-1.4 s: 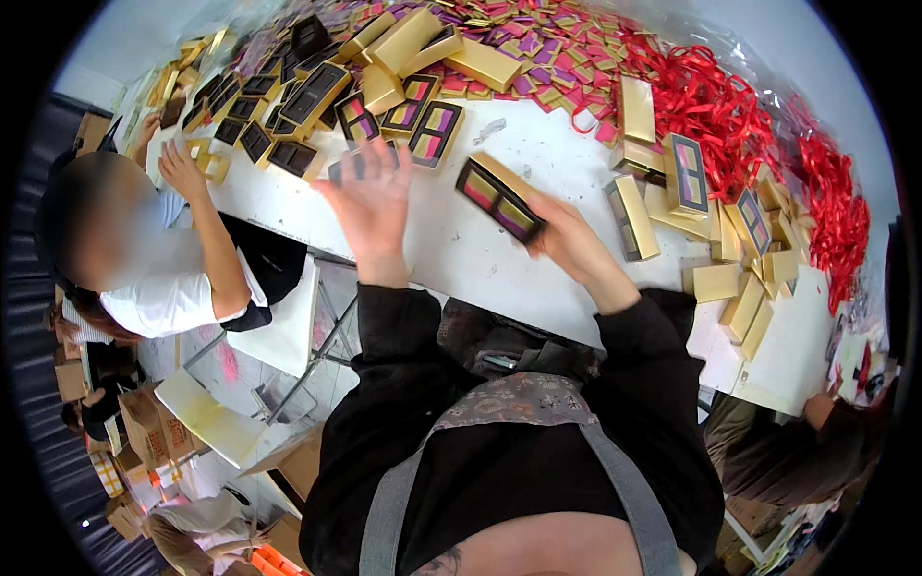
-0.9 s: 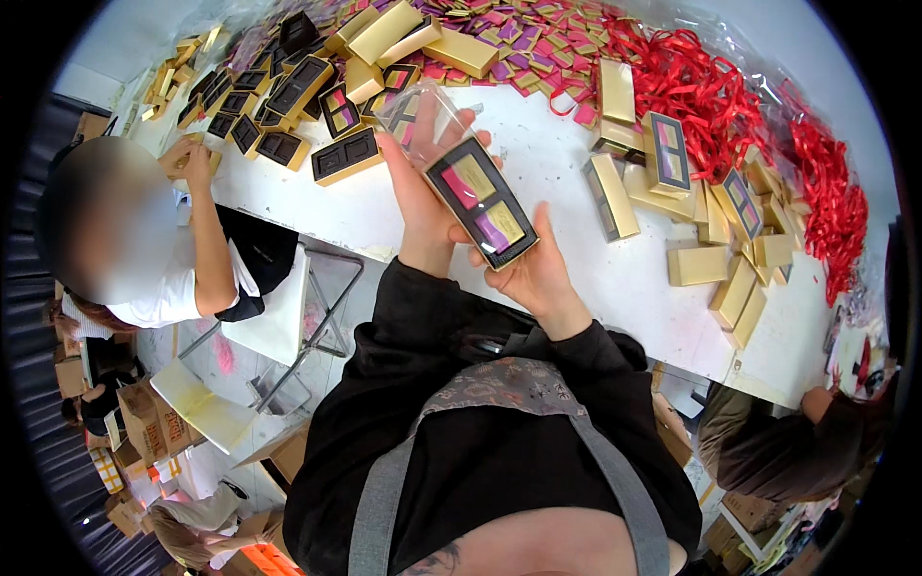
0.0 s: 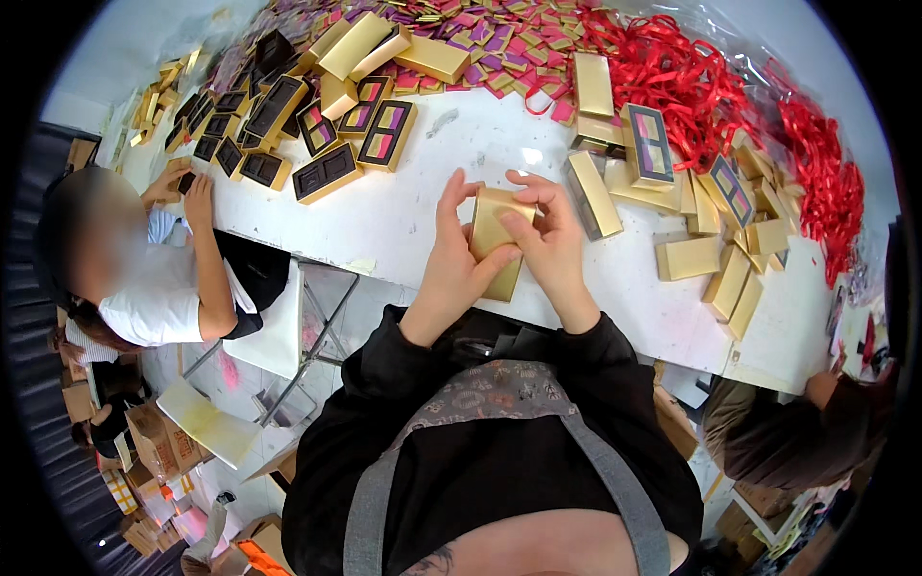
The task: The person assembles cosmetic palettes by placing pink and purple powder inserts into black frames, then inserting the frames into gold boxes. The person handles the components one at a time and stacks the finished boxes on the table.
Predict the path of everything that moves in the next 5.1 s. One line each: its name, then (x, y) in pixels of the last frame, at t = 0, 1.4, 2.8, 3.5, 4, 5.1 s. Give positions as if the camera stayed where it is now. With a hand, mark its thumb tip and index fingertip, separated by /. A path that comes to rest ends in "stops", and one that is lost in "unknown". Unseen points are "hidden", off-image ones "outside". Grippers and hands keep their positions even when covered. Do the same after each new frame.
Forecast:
gold box with pink and purple inserts: (497, 242) (565, 262) (582, 153) stops
gold box with pink and purple inserts: (388, 134) (388, 134) (388, 134) (404, 159) (430, 211) (494, 217)
clear plastic sleeve: (497, 239) (566, 259) (583, 155) stops
clear plastic sleeve: hidden hidden (723, 103) (290, 195) (341, 182) (494, 214)
left hand: (517, 248)/(474, 185) (583, 276)/(572, 193) (539, 248)/(548, 216) (245, 226)/(279, 176) (292, 196)/(329, 156) (495, 229)/(450, 170)
right hand: (503, 213)/(520, 199) (588, 215)/(582, 207) (732, 143)/(742, 127) (427, 171)/(391, 148) (440, 251)/(441, 209) (499, 158)/(530, 143)

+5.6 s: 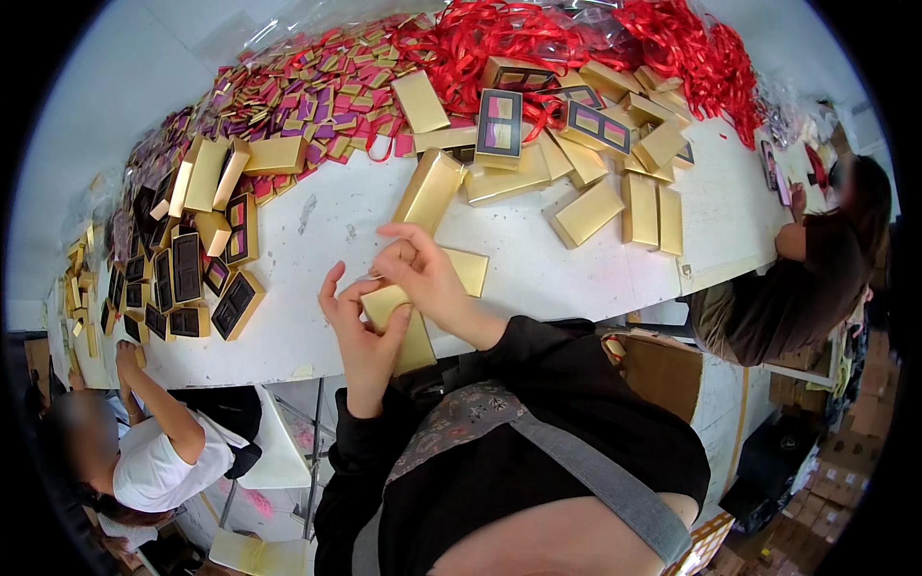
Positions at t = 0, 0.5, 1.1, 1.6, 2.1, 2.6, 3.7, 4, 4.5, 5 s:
gold box with pink and purple inserts: (399, 328) (408, 323) (496, 243) (497, 246) (506, 227) (494, 221) stops
gold box with pink and purple inserts: (274, 156) (274, 156) (274, 156) (274, 156) (274, 156) (274, 156) (338, 223) (332, 254) (288, 283) (363, 304)
clear plastic sleeve: (399, 325) (408, 319) (495, 240) hidden hidden hidden hidden hidden hidden hidden
clear plastic sleeve: hidden hidden hidden hidden hidden (546, 9) (243, 230) (241, 242) (271, 268) (362, 301)
left hand: (401, 307)/(370, 284) (421, 316)/(379, 274) (520, 260)/(503, 248) (507, 262)/(505, 231) (511, 242)/(508, 213) (377, 267)/(369, 253) (202, 269)/(226, 212) (198, 287)/(231, 206) (222, 295)/(254, 227) (390, 309)/(321, 279)
right hand: (382, 265)/(376, 245) (410, 299)/(388, 283) (546, 120)/(545, 104) (397, 87)/(387, 81) (581, 58)/(575, 45) (549, 25)/(545, 17) (348, 172)/(331, 213) (365, 223)/(327, 257) (347, 301)/(321, 276) (352, 264)/(364, 215)

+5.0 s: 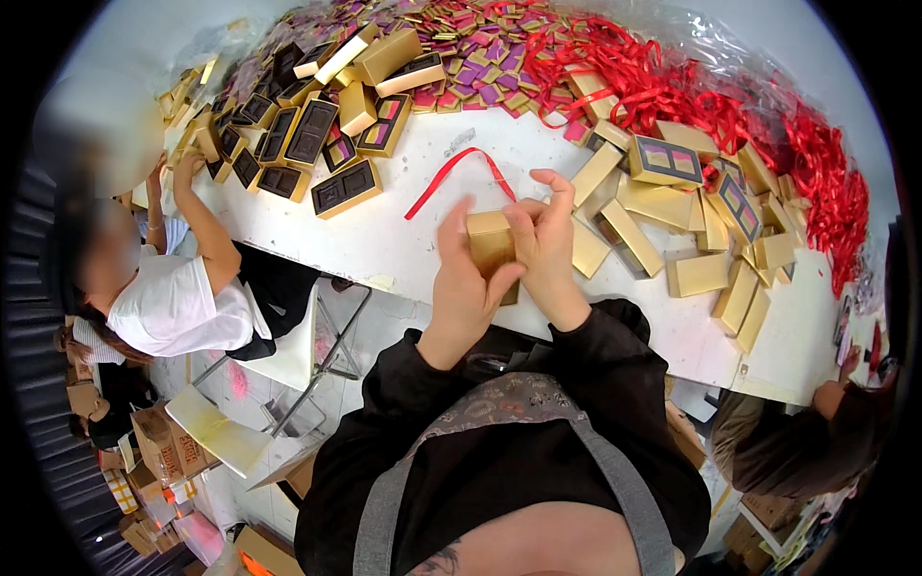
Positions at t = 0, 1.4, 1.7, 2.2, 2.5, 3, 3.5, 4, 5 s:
gold box with pink and purple inserts: (491, 248) (295, 317) (487, 270) hidden hidden hidden hidden hidden hidden
gold box with pink and purple inserts: (383, 124) (383, 124) (383, 124) (383, 124) (383, 124) (383, 124) (383, 124) (377, 135) (477, 247)
gold box with empty black tray: (411, 75) (411, 75) (411, 75) (442, 96) (437, 146) (461, 199) stops
gold box with empty black tray: (386, 55) (386, 55) (386, 55) (386, 55) (386, 55) (386, 55) (385, 64) (472, 78) (472, 78)
clear plastic sleeve: (491, 245) (293, 316) (485, 269) hidden hidden hidden hidden hidden hidden
clear plastic sleeve: hidden hidden hidden hidden (702, 31) (607, 14) (367, 242) (357, 256) (407, 202)
left hand: (510, 266)/(464, 205) (294, 327)/(263, 332) (492, 299)/(483, 237) (444, 111)/(448, 101) (449, 170)/(448, 142) (471, 193)/(455, 155) (324, 250)/(365, 206) (343, 247)/(354, 231) (343, 191)/(390, 160)
right hand: (504, 206)/(533, 171) (384, 396)/(380, 378) (514, 306)/(502, 246) (639, 162)/(635, 144) (687, 25)/(711, 34) (619, 21)/(614, 10) (423, 51)/(388, 32) (412, 121)/(392, 115) (482, 278)/(502, 239)

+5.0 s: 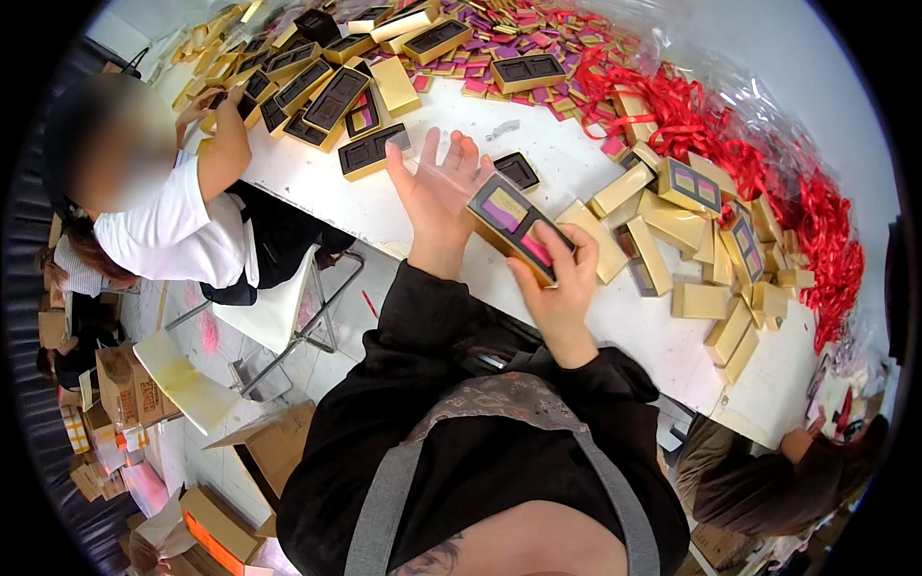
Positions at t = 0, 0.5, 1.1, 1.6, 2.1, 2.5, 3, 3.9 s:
gold box with pink and purple inserts: (519, 228) (499, 213) (568, 202) (529, 290) (513, 299) (591, 304) (614, 299) hidden
clear plastic sleeve: (447, 173) (459, 174) (557, 204) (522, 294) (507, 300) (574, 309) (597, 307) hidden
left hand: (387, 145)/(437, 128) (382, 147)/(432, 119) (518, 228)/(461, 175) (535, 265)/(532, 239) (527, 285)/(507, 243) (586, 298)/(589, 265) (613, 296)/(620, 253) (471, 211)/(471, 188)
right hand: (510, 261)/(541, 226) (489, 247)/(529, 204) (562, 212)/(580, 185) (539, 244)/(538, 249) (527, 258)/(521, 248) (598, 290)/(588, 268) (628, 288)/(613, 267) (620, 30)/(633, 21)

